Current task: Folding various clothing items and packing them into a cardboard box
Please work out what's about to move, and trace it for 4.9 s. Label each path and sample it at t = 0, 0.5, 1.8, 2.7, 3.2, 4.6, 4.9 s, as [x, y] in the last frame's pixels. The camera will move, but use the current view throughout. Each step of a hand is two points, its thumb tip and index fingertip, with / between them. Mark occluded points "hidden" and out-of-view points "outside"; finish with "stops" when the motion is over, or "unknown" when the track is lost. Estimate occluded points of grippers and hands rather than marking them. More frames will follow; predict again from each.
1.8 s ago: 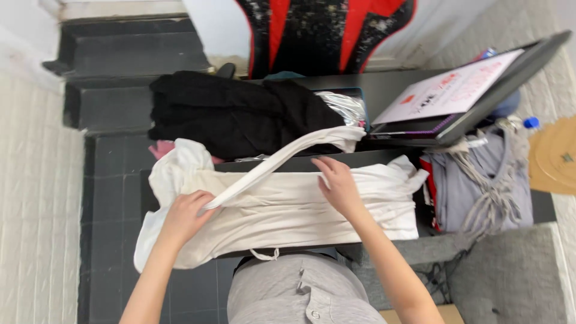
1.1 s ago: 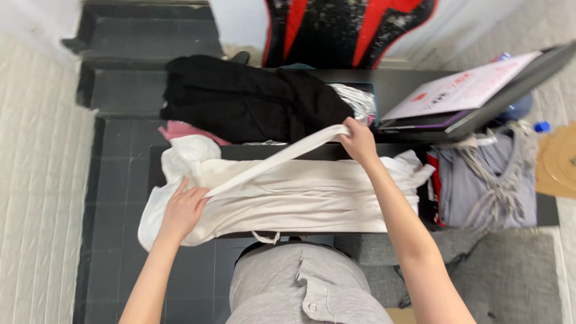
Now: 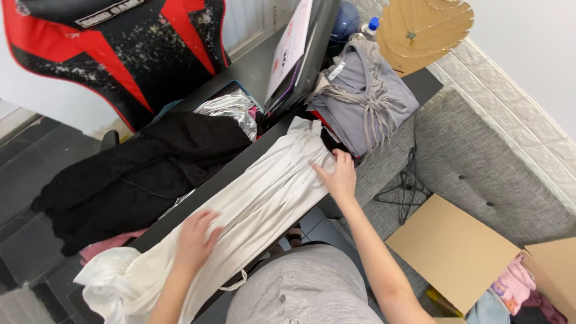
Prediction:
white dress with drawstrings: [229, 216] [259, 215] [221, 240] [220, 252] [259, 194] [312, 186] [359, 137]
left hand: [221, 227]/[219, 214] [295, 163]/[320, 140] [203, 290]/[186, 289] [213, 311]/[205, 306] [313, 215]/[301, 196] [297, 204]/[291, 188] [360, 160]/[342, 141]
right hand: [311, 165]/[332, 151] [311, 176]/[327, 166] [235, 238]/[232, 231] [157, 262]/[142, 266] [264, 144]/[258, 132] [346, 193]/[352, 173] [403, 127]/[405, 110]

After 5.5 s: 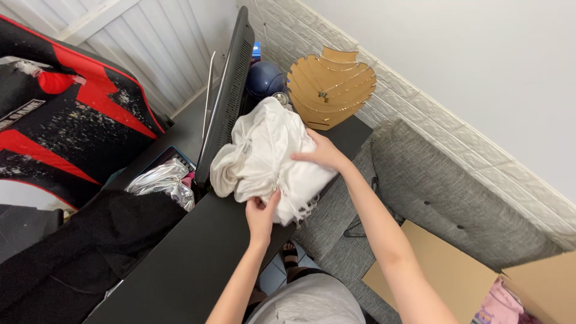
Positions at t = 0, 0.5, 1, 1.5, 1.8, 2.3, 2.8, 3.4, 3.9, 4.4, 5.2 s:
white dress with drawstrings: [273, 160] [274, 159] [272, 184] [269, 253] [290, 297] outside outside outside outside outside outside
stack of folded grey, red and black clothes: hidden hidden [311, 168] [315, 262] outside outside outside outside outside outside outside
left hand: [283, 191]/[264, 186] [276, 174]/[251, 186] [264, 213]/[255, 207] [243, 272]/[242, 260] [252, 298]/[252, 285] outside outside outside outside outside outside
right hand: [287, 159]/[296, 134] [299, 154]/[315, 141] [303, 185]/[307, 175] [308, 287]/[313, 258] outside outside outside outside outside outside outside

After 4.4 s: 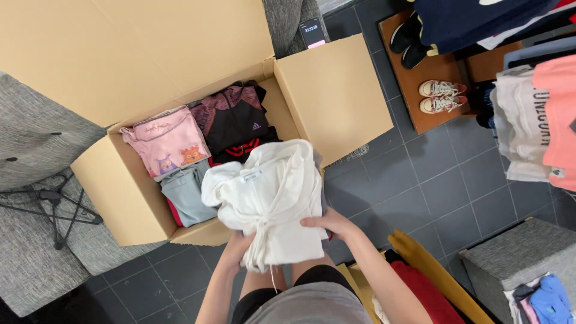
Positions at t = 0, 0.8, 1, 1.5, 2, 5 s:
white dress with drawstrings: [270, 205] [276, 145] [259, 142] [252, 140] [265, 143] hidden
stack of folded grey, red and black clothes: [322, 202] [302, 131] [291, 144] [285, 146] [285, 142] hidden
left hand: [263, 229]/[249, 212] [279, 150]/[270, 145] [276, 147]/[268, 142] [266, 143]/[260, 138] [261, 136]/[253, 132] outside
right hand: [301, 224]/[304, 206] [292, 161]/[309, 140] [291, 168]/[298, 142] [281, 170]/[293, 143] [284, 173]/[295, 146] outside

